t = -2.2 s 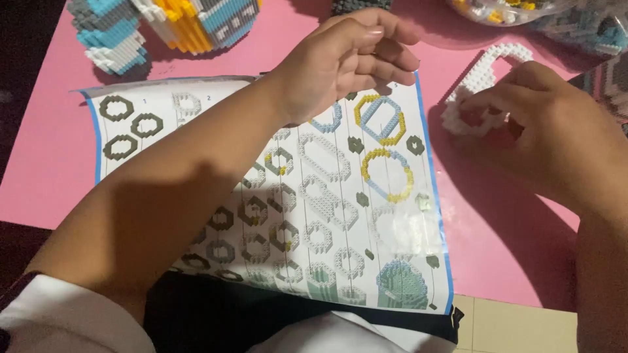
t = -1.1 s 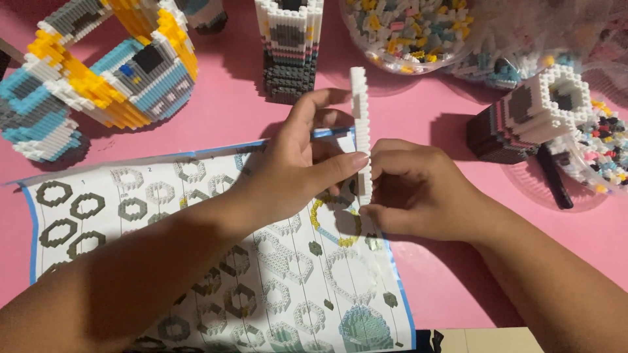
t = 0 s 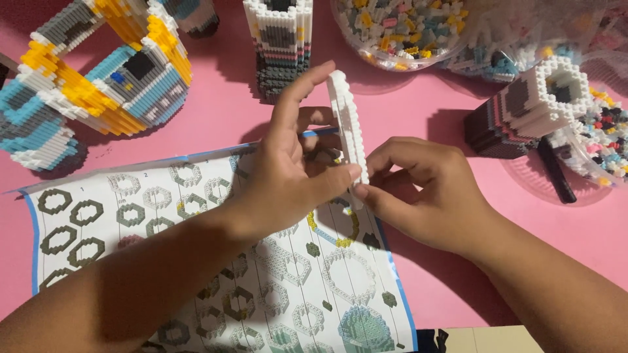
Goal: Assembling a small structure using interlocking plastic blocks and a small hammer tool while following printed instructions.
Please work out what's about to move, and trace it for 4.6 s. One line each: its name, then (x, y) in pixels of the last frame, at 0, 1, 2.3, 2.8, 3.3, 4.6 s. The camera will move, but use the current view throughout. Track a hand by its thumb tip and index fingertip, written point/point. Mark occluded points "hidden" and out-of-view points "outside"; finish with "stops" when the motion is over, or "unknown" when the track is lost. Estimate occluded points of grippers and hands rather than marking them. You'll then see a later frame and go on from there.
white block frame with two holes: (349, 135) (374, 162) (362, 158) (359, 162) (358, 158) (351, 141)
left hand: (357, 171)/(327, 69) (389, 203)/(380, 132) (369, 179)/(348, 97) (364, 172)/(348, 104) (362, 165)/(344, 97) (359, 197)/(330, 67)
right hand: (356, 187)/(360, 186) (393, 185)/(395, 182) (359, 214)/(355, 114) (364, 207)/(337, 161) (363, 199)/(334, 158) (366, 219)/(360, 200)

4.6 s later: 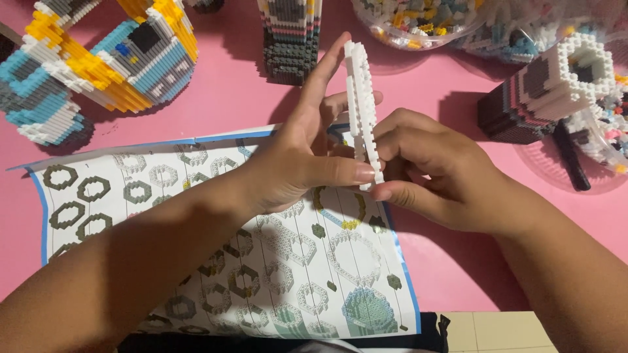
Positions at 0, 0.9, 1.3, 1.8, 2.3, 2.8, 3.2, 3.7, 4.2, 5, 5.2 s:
white block frame with two holes: (362, 114) (391, 135) (377, 136) (374, 128) (377, 144) (356, 205) (355, 207) (356, 208) (377, 185) (379, 162) (382, 165)
left hand: (369, 170)/(342, 36) (349, 125)/(377, 96) (374, 156)/(390, 86) (369, 152)/(376, 78) (368, 157)/(372, 111) (367, 130)/(381, 130) (370, 137)/(387, 132) (372, 143)/(388, 134) (376, 167)/(387, 111) (368, 146)/(373, 90) (369, 146)/(371, 93)
right hand: (375, 195)/(370, 176) (381, 185)/(382, 153) (381, 181)/(371, 144) (380, 162)/(378, 155) (394, 177)/(383, 149) (370, 146)/(379, 134) (368, 158)/(380, 132) (367, 164)/(386, 144) (382, 132)/(408, 116) (390, 179)/(376, 157) (398, 176)/(378, 160)

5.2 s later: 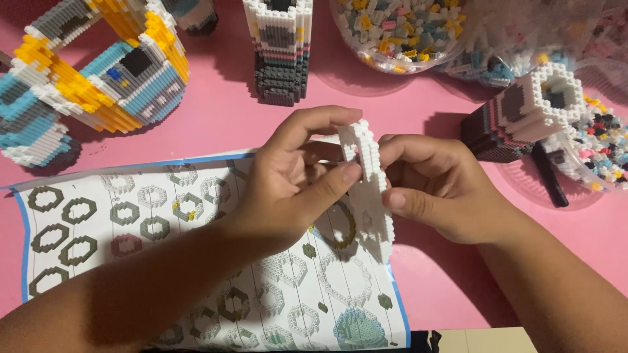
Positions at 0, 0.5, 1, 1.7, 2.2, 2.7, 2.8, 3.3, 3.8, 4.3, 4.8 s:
white block frame with two holes: (369, 189) (373, 201) (368, 205) (361, 197) (361, 192) (365, 213) (366, 214) (387, 205) (374, 195) (365, 125) (387, 157)
left hand: (356, 171)/(357, 120) (365, 192)/(367, 135) (371, 192)/(389, 127) (358, 179)/(373, 106) (368, 194)/(379, 108) (370, 177)/(383, 147) (365, 174)/(379, 144) (366, 178)/(373, 123) (345, 173)/(340, 149) (338, 156)/(329, 129) (383, 274)/(375, 195)
right hand: (384, 199)/(365, 183) (380, 197)/(377, 195) (371, 174)/(365, 181) (366, 185)/(363, 204) (369, 189)/(366, 204) (372, 190)/(368, 189) (368, 182)/(367, 191) (395, 155)/(384, 172) (390, 157)/(362, 156) (435, 137)/(419, 151) (423, 127)/(413, 141)

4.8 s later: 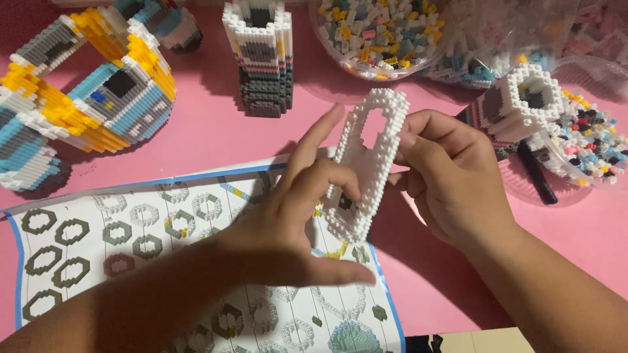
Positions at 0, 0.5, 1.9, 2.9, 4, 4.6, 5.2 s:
white block frame with two holes: (366, 165) (352, 191) (345, 202) (334, 201) (328, 182) (320, 174) (314, 176)
left hand: (365, 281)/(355, 203) (365, 248)/(374, 130) (360, 222)/(370, 153) (339, 186)/(349, 119) (343, 213)/(318, 100) (336, 199)/(303, 89) (298, 170)/(297, 81)
right hand: (401, 133)/(392, 147) (381, 178)/(375, 160) (366, 198)/(364, 184) (366, 190)/(356, 171) (343, 224)/(336, 229) (344, 225)/(337, 219) (342, 204)/(353, 173)

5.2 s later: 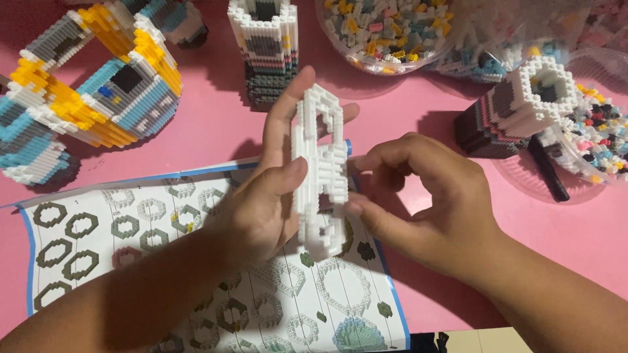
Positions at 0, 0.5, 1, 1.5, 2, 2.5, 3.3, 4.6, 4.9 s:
white block frame with two holes: (322, 172) (327, 178) (334, 179) (341, 184) (345, 192) (369, 226) (347, 176) (344, 165) (330, 163)
left hand: (306, 165)/(304, 75) (295, 159)/(311, 100) (302, 162)/(330, 93) (315, 171)/(338, 97) (324, 199)/(367, 130) (353, 192)/(373, 158) (332, 156)/(336, 142) (321, 157)/(340, 140) (340, 182)/(326, 147)
right hand: (350, 200)/(361, 169) (370, 177)/(372, 162) (339, 204)/(362, 159) (353, 191)/(374, 170) (359, 206)/(354, 175) (371, 219)/(371, 186) (370, 145)/(371, 128) (369, 158)/(370, 124) (367, 161)/(365, 147)

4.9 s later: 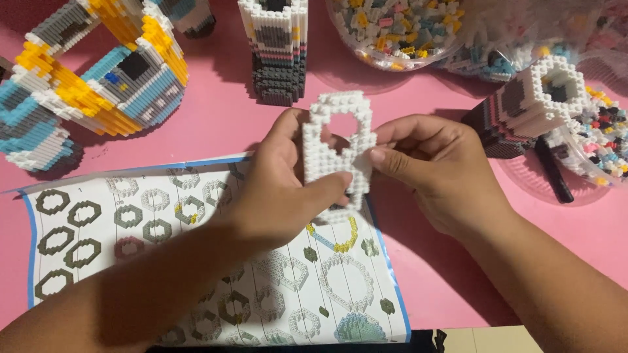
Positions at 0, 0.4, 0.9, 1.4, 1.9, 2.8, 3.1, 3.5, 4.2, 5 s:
white block frame with two holes: (338, 159) (327, 162) (329, 160) (323, 158) (328, 158) (339, 140) (344, 150) (340, 146) (330, 151) (348, 168)
left hand: (347, 177)/(334, 142) (342, 167)/(329, 140) (342, 167)/(330, 140) (343, 162)/(310, 146) (346, 161)/(317, 141) (315, 127)/(331, 119) (333, 148)/(340, 136) (326, 168)/(324, 161) (333, 180)/(342, 123) (343, 159)/(352, 130)
right hand: (375, 157)/(373, 143) (360, 152)/(362, 152) (361, 149)/(362, 152) (353, 160)/(351, 160) (355, 160)/(358, 158) (358, 160)/(362, 134) (352, 185)/(344, 125) (354, 190)/(373, 109) (351, 196)/(362, 137) (371, 145)/(369, 139)

